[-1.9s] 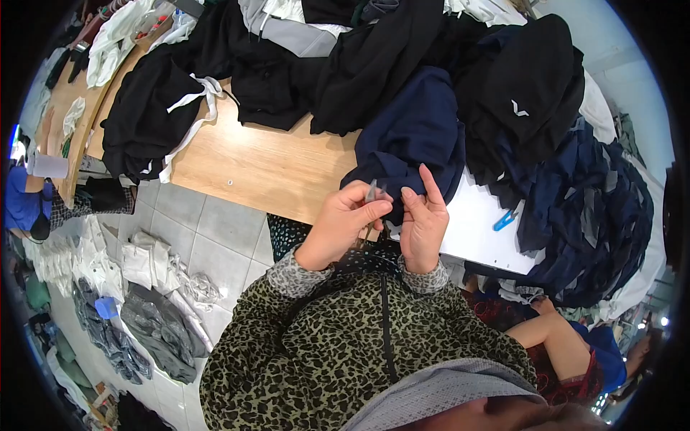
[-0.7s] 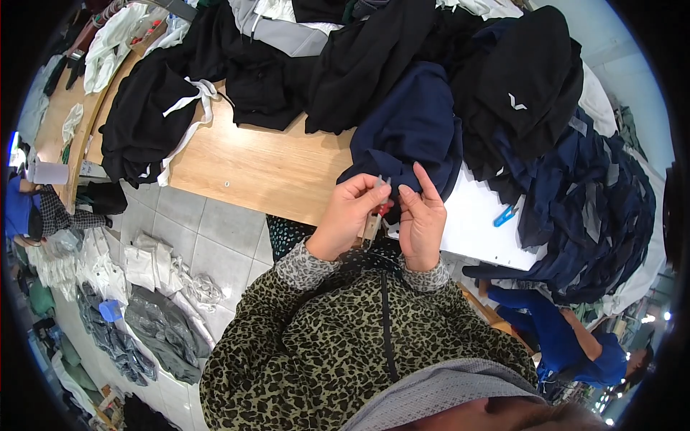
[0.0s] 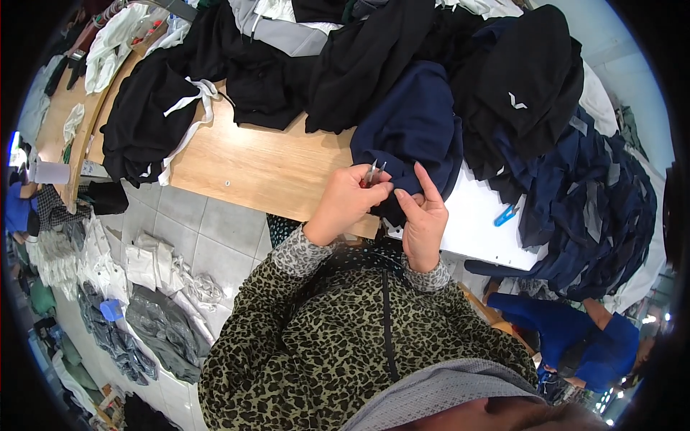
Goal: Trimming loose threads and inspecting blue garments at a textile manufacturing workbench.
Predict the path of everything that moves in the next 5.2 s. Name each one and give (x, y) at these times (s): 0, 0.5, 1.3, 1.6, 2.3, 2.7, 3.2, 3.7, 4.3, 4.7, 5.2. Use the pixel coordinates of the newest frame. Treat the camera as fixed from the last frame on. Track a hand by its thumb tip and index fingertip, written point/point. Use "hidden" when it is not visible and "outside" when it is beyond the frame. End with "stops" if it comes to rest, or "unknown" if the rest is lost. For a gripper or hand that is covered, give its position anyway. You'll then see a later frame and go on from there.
red-handled thread snips: (371, 179) (362, 180) (383, 196) (357, 182) (358, 177) (357, 186) (356, 182) (362, 201) hidden hidden hidden
left hand: (390, 185)/(388, 179) (384, 187)/(384, 182) (388, 186)/(387, 180) (382, 179)/(380, 179) (380, 172)/(380, 180) (381, 185)/(380, 176) (384, 185)/(384, 167) (377, 197)/(377, 180) (367, 169)/(367, 173) (376, 177)/(376, 178) (387, 177)/(385, 181)
right hand: (398, 194)/(416, 166) (402, 189)/(414, 165) (402, 191)/(407, 169) (402, 190)/(407, 169) (397, 190)/(401, 169) (400, 189)/(407, 166) (408, 190)/(420, 164) (409, 188)/(422, 163) (427, 184)/(418, 189) (413, 192)/(406, 190) (412, 202)/(402, 196)

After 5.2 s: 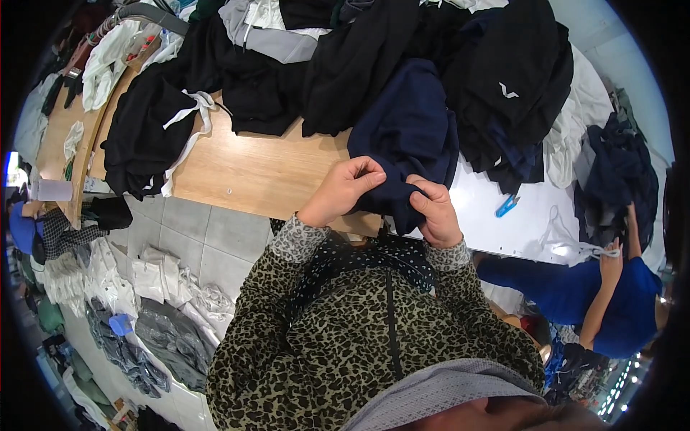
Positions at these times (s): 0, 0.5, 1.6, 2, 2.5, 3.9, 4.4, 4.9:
red-handled thread snips: hidden hidden hidden (342, 169) hidden (336, 179) (312, 178) (335, 182)
left hand: (383, 175)/(382, 179) (388, 188)/(390, 178) (386, 180)/(382, 176) (366, 161)/(367, 165) (384, 189)/(384, 179) (357, 175)/(358, 179) (335, 168)/(337, 172) (354, 181)/(356, 186)
right hand: (410, 196)/(400, 192) (403, 188)/(392, 187) (404, 187)/(394, 184) (404, 189)/(392, 183) (404, 188)/(405, 175) (381, 188)/(376, 172) (377, 190)/(373, 170) (371, 194)/(366, 173)

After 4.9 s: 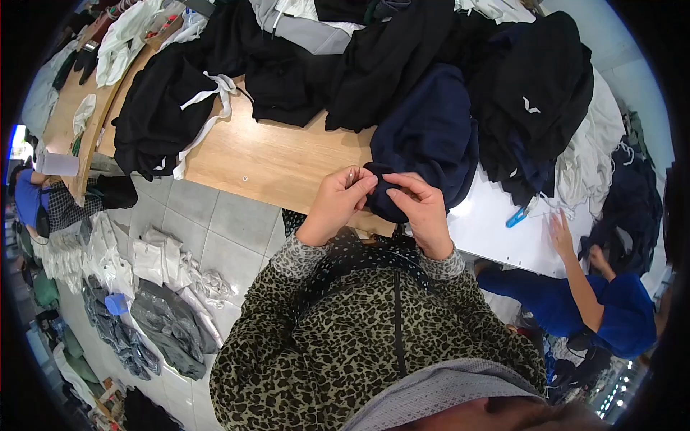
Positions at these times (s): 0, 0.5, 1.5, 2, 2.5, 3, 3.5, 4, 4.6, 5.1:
red-handled thread snips: (355, 179) (358, 185) (364, 196) (364, 199) (365, 202) (372, 179) hidden hidden (400, 177) (396, 175)
left hand: (374, 180)/(375, 184) (371, 180)/(368, 181) (363, 212)/(368, 178) (362, 213)/(363, 191) (364, 215)/(364, 191) (389, 202)/(395, 187) (383, 208)/(410, 192) (383, 209)/(402, 188) (421, 188)/(415, 191) (418, 178)/(410, 187)
right hand: (389, 193)/(386, 173) (387, 190)/(380, 179) (392, 184)/(388, 184) (392, 186)/(391, 184) (390, 187)/(389, 185) (428, 202)/(419, 181) (454, 189)/(457, 163) (448, 190)/(467, 164) (428, 203)/(445, 163) (428, 203)/(447, 163)

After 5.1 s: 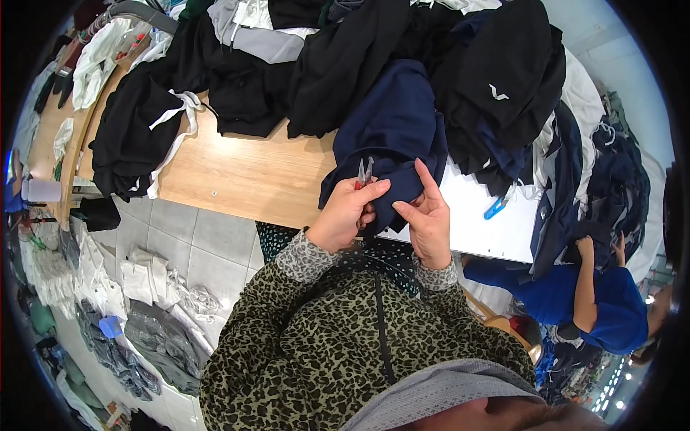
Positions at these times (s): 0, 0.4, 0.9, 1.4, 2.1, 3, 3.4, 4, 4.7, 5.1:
left hand: (384, 179)/(378, 188) (387, 178)/(383, 189) (392, 179)/(388, 185) (391, 175)/(386, 184) (397, 179)/(392, 187) (397, 181)/(392, 189) (403, 185)/(396, 184) (387, 182)/(391, 180) (394, 187)/(390, 196) (394, 187)/(389, 195)
right hand: (397, 204)/(415, 161) (401, 203)/(418, 161) (412, 194)/(430, 167) (407, 205)/(429, 174) (410, 201)/(431, 172) (413, 202)/(434, 172) (411, 202)/(434, 172) (409, 203)/(435, 173) (401, 208)/(422, 172) (402, 207)/(421, 170)

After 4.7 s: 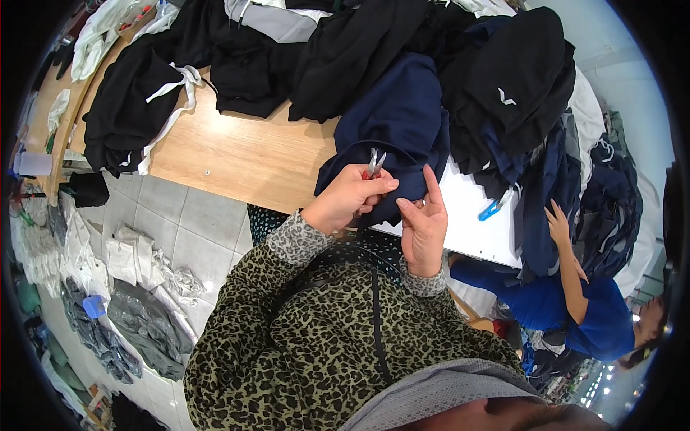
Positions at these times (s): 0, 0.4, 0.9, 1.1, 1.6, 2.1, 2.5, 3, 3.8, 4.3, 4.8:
red-handled thread snips: (373, 168) (373, 168) (367, 168) (373, 179) (376, 178) (376, 178) (367, 189) (388, 193) (382, 198) (365, 182) (356, 178)
left hand: (396, 179)/(390, 188) (395, 179)/(390, 187) (394, 178)/(391, 182) (395, 187)/(389, 188) (387, 192)/(383, 193) (385, 193)/(382, 194) (389, 190)/(388, 185) (385, 195)/(383, 188) (382, 196)/(384, 187) (375, 193)/(372, 188) (374, 191)/(371, 172)

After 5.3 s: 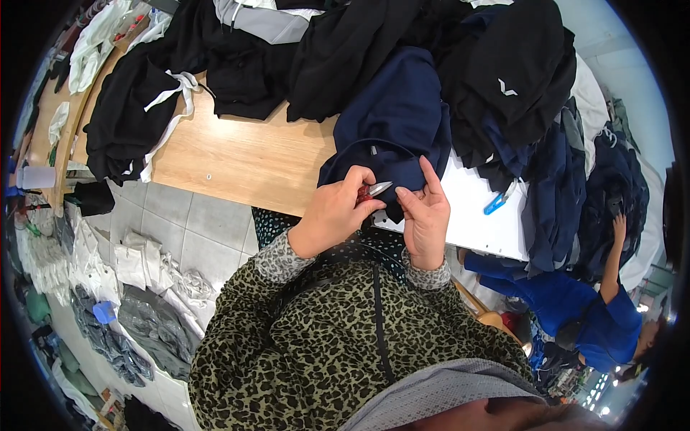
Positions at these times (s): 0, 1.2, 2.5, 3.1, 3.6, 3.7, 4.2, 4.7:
navy blue garment: (394, 129) (394, 129) (393, 129) (393, 131) (371, 141) (367, 141) (345, 153) (337, 154)
red-handled thread snips: (370, 193) (369, 188) (371, 174) (351, 212) (226, 199) (213, 195) (134, 191) (170, 143)
left hand: (380, 205)/(367, 181) (380, 202)/(365, 173) (386, 172)/(383, 167) (367, 219)/(364, 182) (251, 196)/(251, 195) (234, 192)/(234, 188) (140, 173)/(145, 167) (184, 133)/(186, 130)
right hand: (401, 190)/(419, 158) (400, 191)/(422, 156) (397, 197)/(418, 158) (384, 209)/(386, 181) (449, 143)/(450, 133) (443, 118)/(446, 111) (474, 105)/(468, 108) (467, 128)/(470, 117)

